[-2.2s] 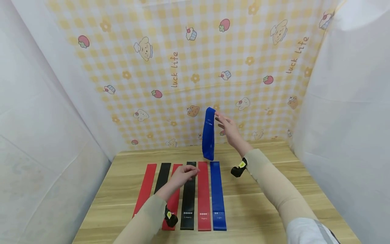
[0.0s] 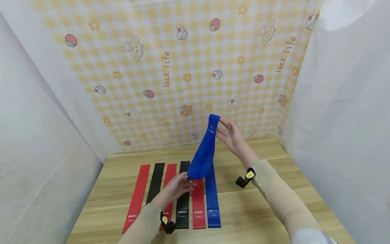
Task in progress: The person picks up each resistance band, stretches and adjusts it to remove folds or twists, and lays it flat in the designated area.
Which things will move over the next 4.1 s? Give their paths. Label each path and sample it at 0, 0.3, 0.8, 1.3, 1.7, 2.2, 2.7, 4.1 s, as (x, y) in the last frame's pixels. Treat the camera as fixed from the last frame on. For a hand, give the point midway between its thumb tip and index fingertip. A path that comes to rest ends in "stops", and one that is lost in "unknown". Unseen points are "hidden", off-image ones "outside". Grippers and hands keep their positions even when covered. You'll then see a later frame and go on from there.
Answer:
blue resistance band: (205, 150) (208, 162) (207, 181) (205, 195) (204, 197) (204, 197) (204, 197) (203, 192)
left hand: (188, 176) (183, 185) (177, 194) (176, 205) (174, 207) (175, 207) (175, 209) (168, 199)
right hand: (222, 119) (231, 133) (240, 162) (236, 182) (235, 187) (234, 187) (232, 182) (232, 181)

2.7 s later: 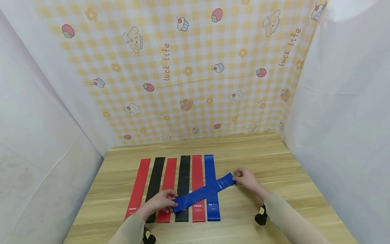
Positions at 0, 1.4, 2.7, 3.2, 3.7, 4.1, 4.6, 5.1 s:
blue resistance band: (204, 192) (203, 187) (204, 185) (209, 183) (213, 183) (216, 182) (221, 180) (222, 179)
left hand: (175, 203) (168, 193) (172, 168) (179, 158) (187, 154) (192, 150) (201, 146) (211, 145)
right hand: (232, 177) (232, 177) (234, 201) (236, 208) (236, 213) (234, 215) (233, 215) (229, 216)

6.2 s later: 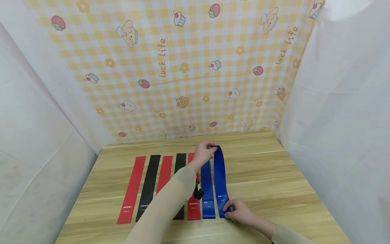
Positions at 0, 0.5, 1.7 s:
blue resistance band: (220, 179) (221, 181) (222, 189)
left hand: (215, 147) (216, 151) (217, 167)

